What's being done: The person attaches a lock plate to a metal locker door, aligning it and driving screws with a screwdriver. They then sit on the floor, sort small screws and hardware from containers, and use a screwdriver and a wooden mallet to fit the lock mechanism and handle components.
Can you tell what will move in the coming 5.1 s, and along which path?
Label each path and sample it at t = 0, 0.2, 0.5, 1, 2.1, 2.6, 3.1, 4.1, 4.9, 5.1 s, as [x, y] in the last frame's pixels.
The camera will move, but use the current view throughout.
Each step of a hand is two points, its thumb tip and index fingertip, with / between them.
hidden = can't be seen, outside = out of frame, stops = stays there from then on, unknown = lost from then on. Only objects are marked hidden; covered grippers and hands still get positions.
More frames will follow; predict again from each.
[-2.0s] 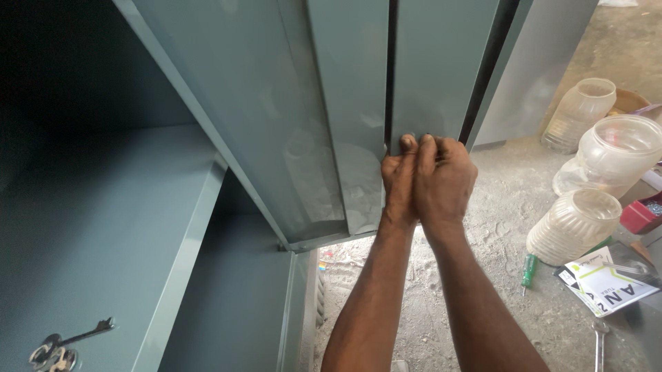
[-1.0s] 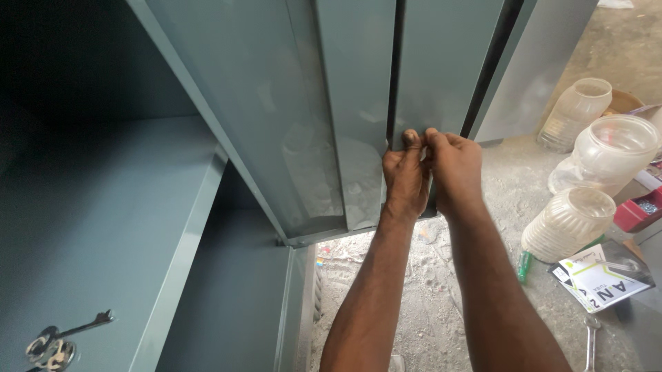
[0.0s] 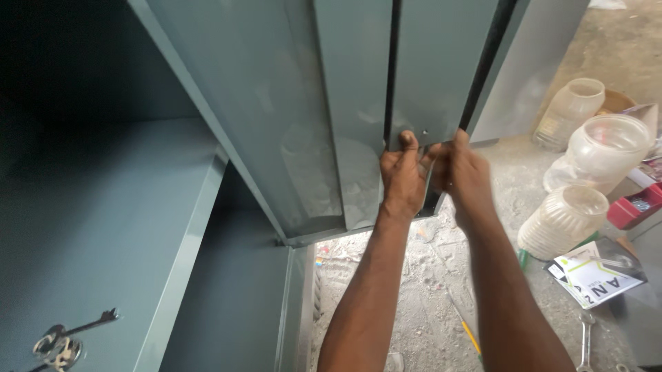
screwdriver with yellow shaft and green handle: [469, 331] [469, 331] [468, 339] [443, 262] [435, 240] [434, 225] [430, 218] [441, 219] [447, 216] [449, 212]
grey metal lock cover plate: [439, 64] [429, 77] [427, 71] [420, 75] [418, 94] [419, 94] [417, 89] [431, 82] stops
left hand: [408, 135]/[420, 146] [405, 136]/[417, 151] [401, 140]/[414, 142] [397, 141]/[414, 149] [395, 178]/[412, 185] [410, 178]/[417, 171] [409, 174]/[415, 167] [426, 172]/[432, 175] [435, 196]/[441, 199] [438, 192]/[444, 196]
right hand: [461, 146]/[438, 165] [478, 255]/[487, 258] [473, 359]/[489, 353] [460, 284]/[456, 290] [433, 295]/[437, 274] [425, 273]/[432, 252] [413, 265]/[426, 240] [447, 258]/[446, 240] [454, 263]/[462, 246] [459, 249]/[458, 236]

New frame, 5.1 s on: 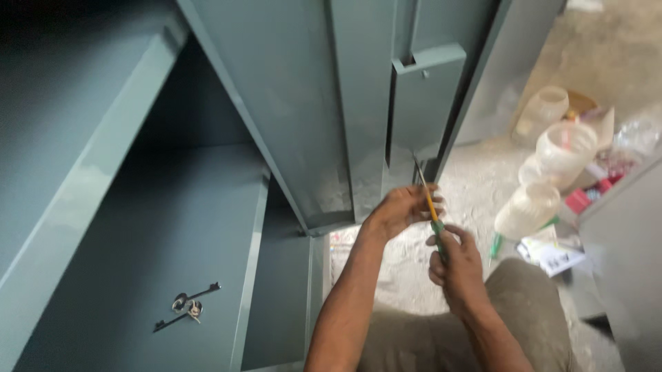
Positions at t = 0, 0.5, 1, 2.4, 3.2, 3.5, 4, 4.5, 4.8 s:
screwdriver with yellow shaft and green handle: [432, 211] [432, 214] [433, 201] [440, 206] [472, 152] [475, 146] [478, 136] [483, 128] [479, 124]
left hand: [428, 190]/[433, 192] [431, 196]/[435, 199] [428, 193]/[435, 194] [432, 191]/[439, 189] [442, 116]/[421, 89] [443, 111]/[425, 86] [440, 105]/[424, 83] [446, 105]/[455, 95] [448, 99]/[459, 100]
right hand: [443, 235]/[443, 225] [432, 247]/[444, 232] [438, 233]/[444, 219] [448, 232]/[456, 215] [487, 194]/[488, 180] [495, 188]/[491, 173] [505, 176]/[493, 158] [505, 156]/[513, 138] [500, 168]/[506, 137]

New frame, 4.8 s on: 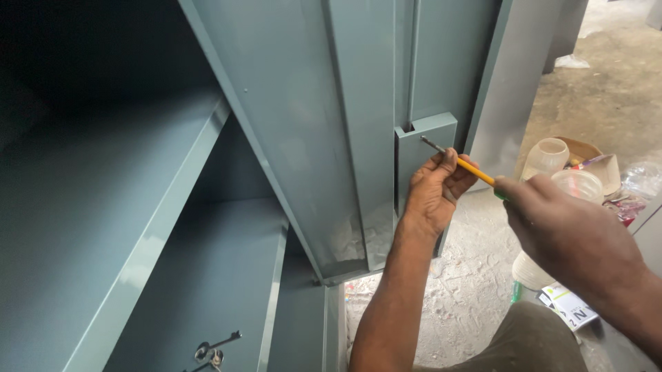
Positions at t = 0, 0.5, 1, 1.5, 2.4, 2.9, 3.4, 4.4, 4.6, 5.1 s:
screwdriver with yellow shaft and green handle: [480, 175] [480, 183] [482, 182] [484, 183] [475, 178] [478, 175] [472, 175] [465, 187] [466, 182] [470, 182]
left hand: [450, 153]/[460, 154] [427, 146]/[434, 139] [430, 146]/[435, 139] [432, 147]/[436, 141] [449, 157]/[455, 152] [452, 155]/[461, 150] [457, 162]/[465, 157] [453, 170]/[461, 168] stops
right hand: [504, 215]/[505, 186] [501, 218]/[508, 194] [504, 221]/[506, 194] [507, 221]/[508, 196] [503, 227]/[505, 194] [508, 216]/[504, 190] [492, 205]/[491, 184] [476, 221]/[488, 197] [497, 229]/[496, 192] [489, 214]/[500, 201]

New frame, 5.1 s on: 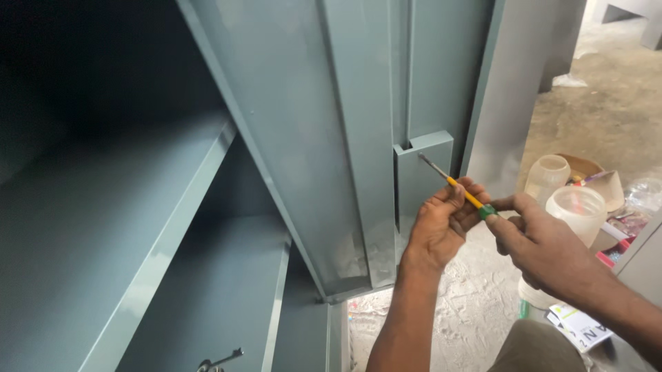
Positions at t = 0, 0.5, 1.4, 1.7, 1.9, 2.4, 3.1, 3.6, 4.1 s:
left hand: [457, 186]/[466, 185] [454, 187]/[464, 186] [461, 186]/[473, 176] [458, 182]/[467, 176] [460, 178]/[468, 173] [455, 171]/[465, 170] [448, 174]/[460, 165] [442, 176]/[451, 163] [443, 175]/[430, 152]
right hand: [491, 231]/[502, 217] [500, 246]/[501, 207] [507, 228]/[501, 203] [501, 231]/[499, 202] [495, 221]/[492, 196] [503, 222]/[493, 198] [506, 238]/[488, 212] [494, 245]/[484, 217] [479, 247]/[473, 228]

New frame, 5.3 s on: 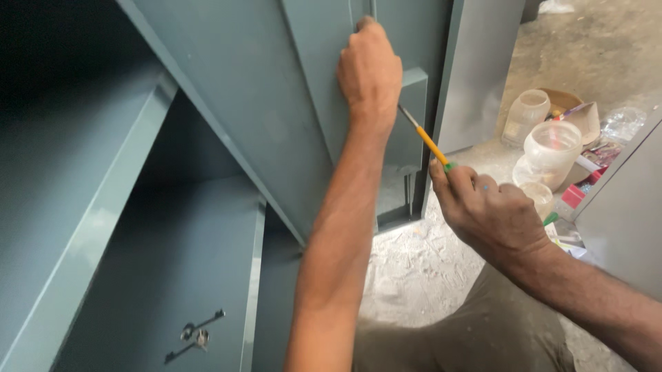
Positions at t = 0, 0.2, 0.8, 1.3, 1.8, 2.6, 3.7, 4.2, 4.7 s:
screwdriver with yellow shaft and green handle: [434, 150] [431, 149] [445, 215] [427, 216] [424, 216] [423, 209] [507, 239] [506, 273] [505, 305]
grey metal locker door: [305, 109] [305, 109] [305, 109] [305, 109] [305, 109] [305, 109] [305, 109] [305, 109] [373, 206]
left hand: [375, 42]/[370, 39] [373, 47]/[368, 37] [386, 173]/[387, 170] [409, 183]/[408, 173] [405, 181]/[405, 172] [408, 179]/[414, 178] [409, 181]/[411, 179] [392, 197]/[376, 188] [362, 264]/[305, 250]
right hand: [456, 189]/[442, 162] [443, 179]/[438, 154] [459, 240]/[462, 222] [436, 250]/[437, 230] [429, 249]/[431, 228] [427, 244]/[427, 225] [514, 259]/[520, 244] unknown

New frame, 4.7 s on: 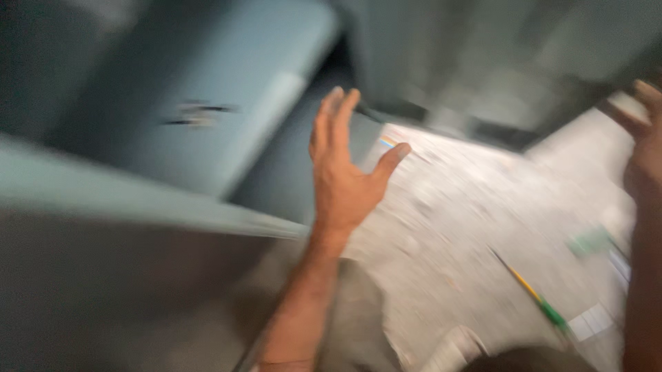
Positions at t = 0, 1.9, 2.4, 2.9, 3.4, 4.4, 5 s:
ribbed plastic jar of washers: outside outside outside [648, 222] [632, 216] [563, 183] [566, 179]
large wide-mouth plastic jar: outside outside outside outside outside outside [642, 147]
left hand: [409, 152]/[353, 94] [326, 211]/[320, 190] [511, 207]/[531, 191] [507, 200]/[537, 185] [534, 249]/[558, 204] [551, 199]/[545, 174] [547, 201]/[542, 176]
right hand: outside/[646, 81] [538, 312]/[548, 308] [541, 266]/[567, 260] [604, 239]/[618, 236] [581, 234]/[588, 230] outside outside

